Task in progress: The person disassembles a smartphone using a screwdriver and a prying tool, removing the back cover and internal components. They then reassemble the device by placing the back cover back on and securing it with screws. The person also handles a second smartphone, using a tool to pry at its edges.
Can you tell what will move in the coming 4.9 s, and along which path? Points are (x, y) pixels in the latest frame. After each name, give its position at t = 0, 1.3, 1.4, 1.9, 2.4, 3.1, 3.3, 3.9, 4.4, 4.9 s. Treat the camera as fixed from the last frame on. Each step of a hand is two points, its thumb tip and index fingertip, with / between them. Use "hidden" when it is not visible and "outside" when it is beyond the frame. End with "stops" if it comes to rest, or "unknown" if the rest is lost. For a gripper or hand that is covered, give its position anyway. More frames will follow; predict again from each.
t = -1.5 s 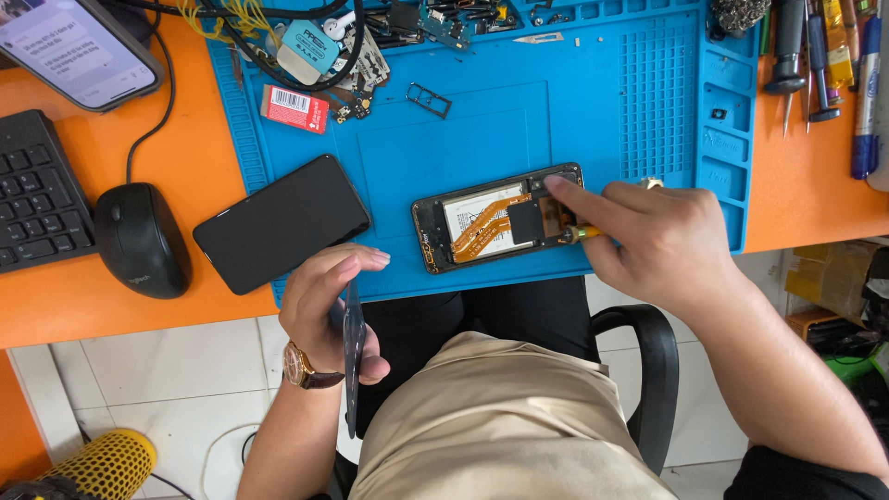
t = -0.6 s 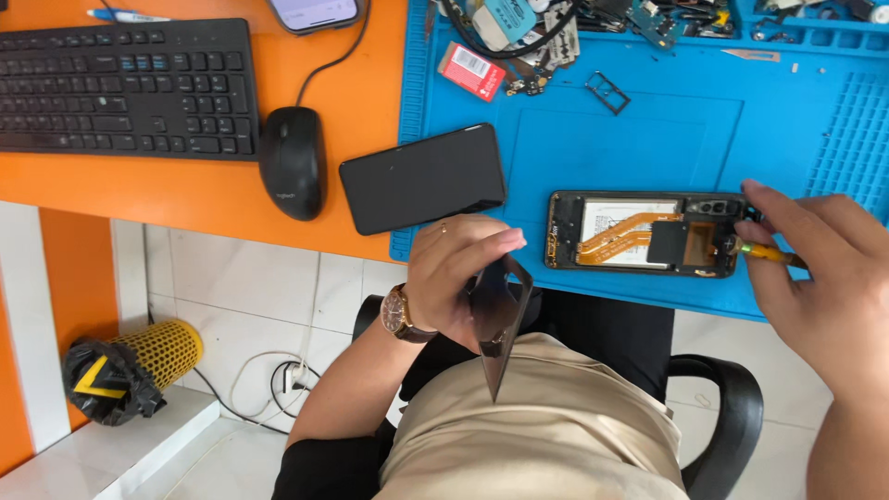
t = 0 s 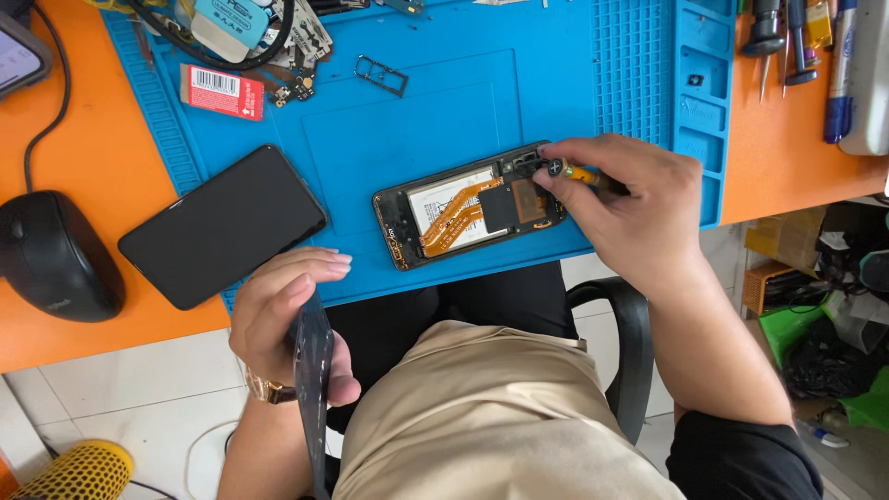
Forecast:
glossy black phone back cover: (313, 382) (324, 381) (326, 381) (333, 364) (360, 349) (471, 223) (490, 211) (482, 204) (479, 208) (472, 213)
yellow precision screwdriver: (581, 174) (565, 203) (562, 203) (576, 186) (588, 186) (688, 178) (675, 185) (563, 195) (556, 193) (556, 195)
left hand: (352, 411)/(312, 292) (365, 408)/(322, 290) (364, 406)/(320, 290) (367, 399)/(330, 280) (364, 408)/(354, 270) (475, 268)/(453, 199) (493, 255)/(493, 195) (502, 263)/(491, 195) (495, 245)/(482, 206) (438, 275)/(425, 228)
right hand: (545, 174)/(549, 160) (586, 190)/(539, 170) (586, 191)/(535, 169) (595, 184)/(543, 164) (589, 186)/(563, 164) (655, 160)/(625, 159) (650, 163)/(618, 163) (585, 190)/(548, 182) (541, 190)/(527, 150) (532, 251)/(516, 148)

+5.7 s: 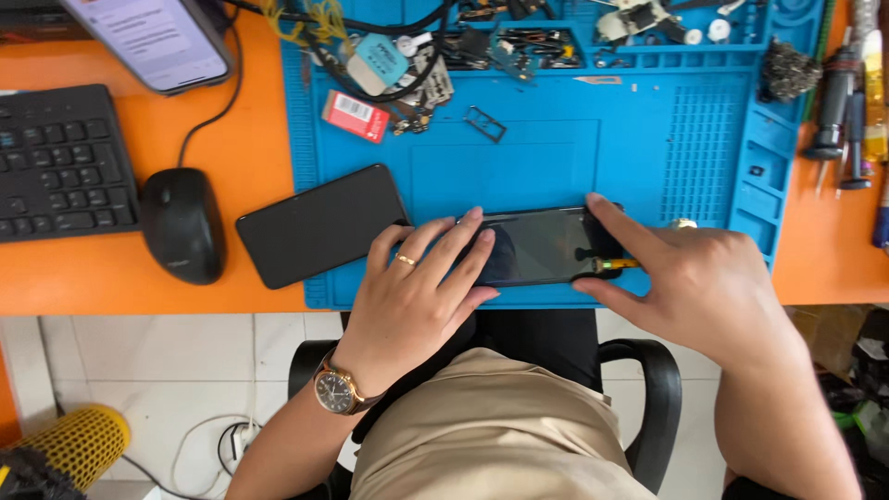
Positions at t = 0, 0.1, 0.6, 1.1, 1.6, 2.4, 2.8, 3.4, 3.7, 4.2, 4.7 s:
glossy black phone back cover: (535, 247) (537, 246) (540, 245) (541, 249) (543, 252) (553, 249) stops
yellow precision screwdriver: (621, 264) (617, 266) (633, 268) (605, 286) (602, 287) (668, 271) (704, 273) (710, 245) (709, 239) (671, 224) (677, 225)
left hand: (497, 288)/(491, 243) (508, 296)/(501, 240) (560, 300)/(566, 245) (568, 290)/(572, 234) (575, 292)/(565, 236) (579, 287)/(551, 269) (573, 284)/(548, 270) (568, 287)/(546, 274) (562, 290)/(552, 275) (570, 295)/(583, 208) (572, 294)/(572, 217)
right hand: (584, 294)/(597, 204) (578, 291)/(584, 212) (588, 294)/(593, 219) (585, 281)/(577, 243) (585, 277)/(577, 236) (651, 280)/(642, 255) (702, 286)/(682, 261) (713, 250)/(689, 226) (707, 240)/(680, 221) (696, 251)/(671, 217) (701, 248)/(673, 219)

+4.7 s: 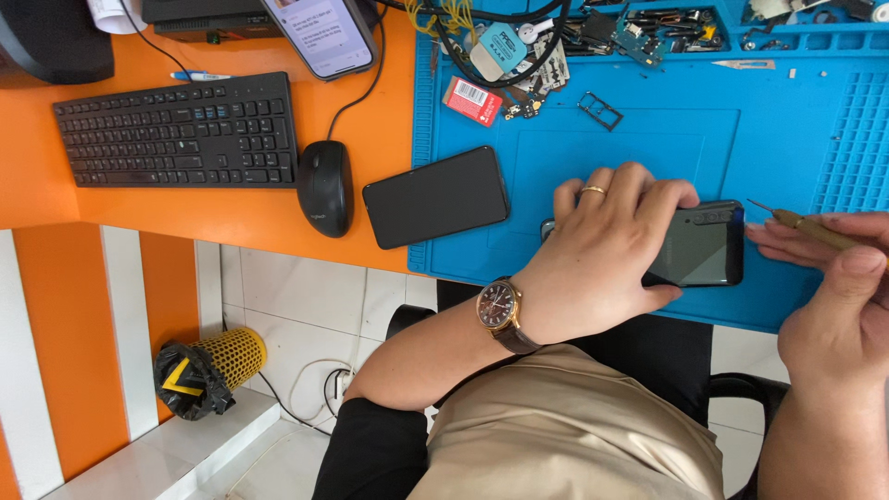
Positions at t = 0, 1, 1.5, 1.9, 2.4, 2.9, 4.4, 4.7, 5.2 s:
glossy black phone back cover: (656, 247) (547, 224) (583, 227) (591, 220) (624, 232) (648, 245) (641, 246) (642, 247) (635, 241)
yellow precision screwdriver: (831, 237) (826, 294) (763, 272) (763, 276) (794, 273) (818, 274) (781, 277) (763, 278) (755, 274)
left hand: (674, 301)/(685, 213) (527, 234)/(585, 197) (598, 283)/(587, 191) (603, 276)/(588, 185) (641, 293)/(632, 204) (677, 301)/(668, 233) (682, 297)/(676, 230) (683, 293)/(674, 230) (675, 292)/(671, 235)
right hand: (859, 267)/(828, 231) (787, 285)/(792, 268) (727, 262)/(731, 254) (725, 260)/(729, 258) (749, 259)/(757, 251) (776, 262)/(774, 247) (742, 264)/(747, 255) (719, 263)/(729, 253) (715, 260)/(719, 253)

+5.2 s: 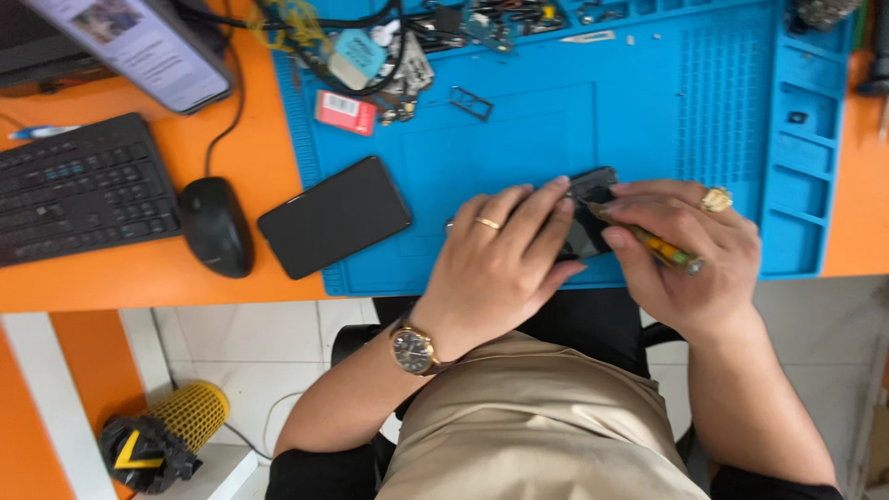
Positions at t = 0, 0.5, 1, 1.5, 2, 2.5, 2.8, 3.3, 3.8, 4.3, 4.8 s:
yellow precision screwdriver: (646, 239) (661, 235) (725, 201) (757, 203) (759, 210) (719, 254) (652, 245) (649, 229) (662, 217) (599, 230) (555, 283)
left hand: (586, 266)/(571, 214) (594, 261)/(585, 228) (619, 231)/(619, 227) (615, 244)/(639, 234) (624, 264)/(650, 240) (513, 280)/(500, 222) (543, 280)/(523, 221) (576, 251)/(575, 203) (496, 283)/(466, 209) (502, 279)/(483, 203) (507, 293)/(468, 237)
right hand: (610, 232)/(614, 224) (624, 229)/(634, 216) (757, 209)/(731, 197) (803, 230)/(734, 217) (798, 218)/(765, 206) (686, 229)/(673, 230) (617, 276)/(637, 178) (610, 270)/(617, 169) (638, 261)/(621, 170) (580, 270)/(569, 187) (561, 297)/(549, 221)

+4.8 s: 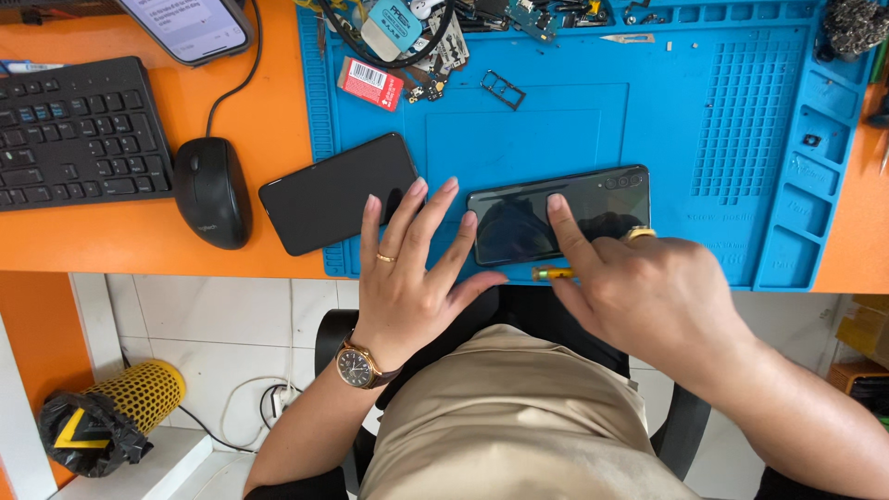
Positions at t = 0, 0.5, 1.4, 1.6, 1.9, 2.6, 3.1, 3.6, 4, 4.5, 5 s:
black smartphone body with orange flex cables: (558, 215) (558, 215) (566, 213) (561, 210) (559, 212) (611, 182) (552, 217) (256, 216) (488, 247) (494, 245) (488, 257)
glossy black phone back cover: (558, 215) (558, 215) (566, 213) (561, 210) (559, 212) (616, 176) (575, 200) (534, 224) (502, 242) (494, 240) (487, 252)
yellow precision screwdriver: (558, 274) (605, 261) (661, 243) (654, 228) (645, 220) (770, 194) (718, 212) (648, 259) (675, 167) (551, 84) (527, 114)
black SIM card tray: (503, 90) (503, 90) (503, 90) (503, 90) (503, 90) (503, 90) (503, 90) (503, 90) (503, 90) (503, 90) (491, 105)
left hand: (511, 282)/(480, 221) (564, 294)/(551, 211) (554, 261)/(564, 211) (551, 257)/(568, 211) (566, 256)/(568, 214) (582, 203)/(601, 189) (516, 236)/(536, 202) (222, 253)/(170, 192) (490, 259)/(524, 243) (519, 239)/(504, 244) (500, 250)/(502, 253)
right hand: (562, 288)/(558, 211) (596, 249)/(596, 204) (661, 242)/(649, 203) (638, 229)/(650, 182) (631, 225)/(634, 167) (721, 189)/(727, 148) (683, 203)/(675, 184) (648, 246)/(636, 250) (618, 156)/(617, 140) (505, 116)/(526, 72) (505, 127)/(496, 78)

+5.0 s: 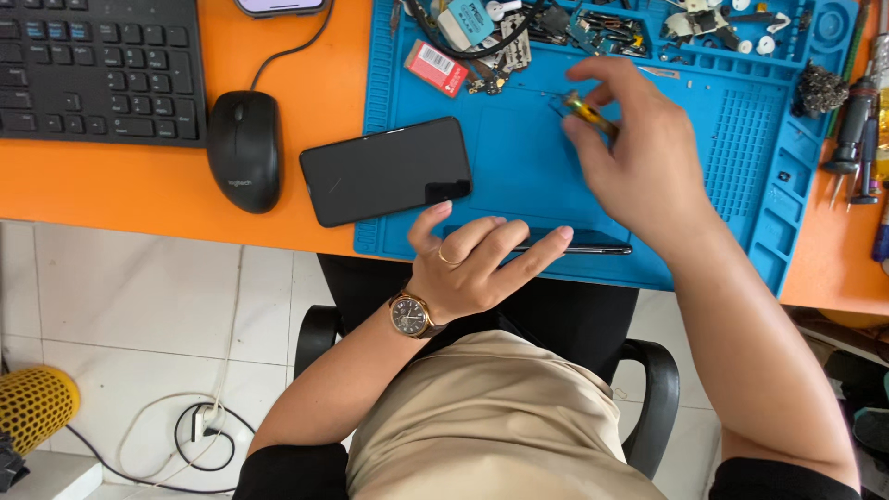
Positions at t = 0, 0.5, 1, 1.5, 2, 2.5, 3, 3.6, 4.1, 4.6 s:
yellow precision screwdriver: (594, 118) (702, 243) (640, 275) (695, 264) (638, 261) (594, 265) (628, 325) (639, 325) (650, 284) (633, 289)
black SIM card tray: (563, 106) (636, 236) (642, 242) (648, 249) hidden hidden hidden hidden hidden hidden
right hand: (571, 127)/(573, 82) (645, 230)/(694, 221) (635, 248)/(631, 252) (641, 261)/(652, 243) (653, 242)/(628, 251) (648, 260)/(611, 239) (654, 282)/(616, 244) (651, 269)/(618, 243) (630, 246)/(629, 216) (594, 265)/(602, 235)

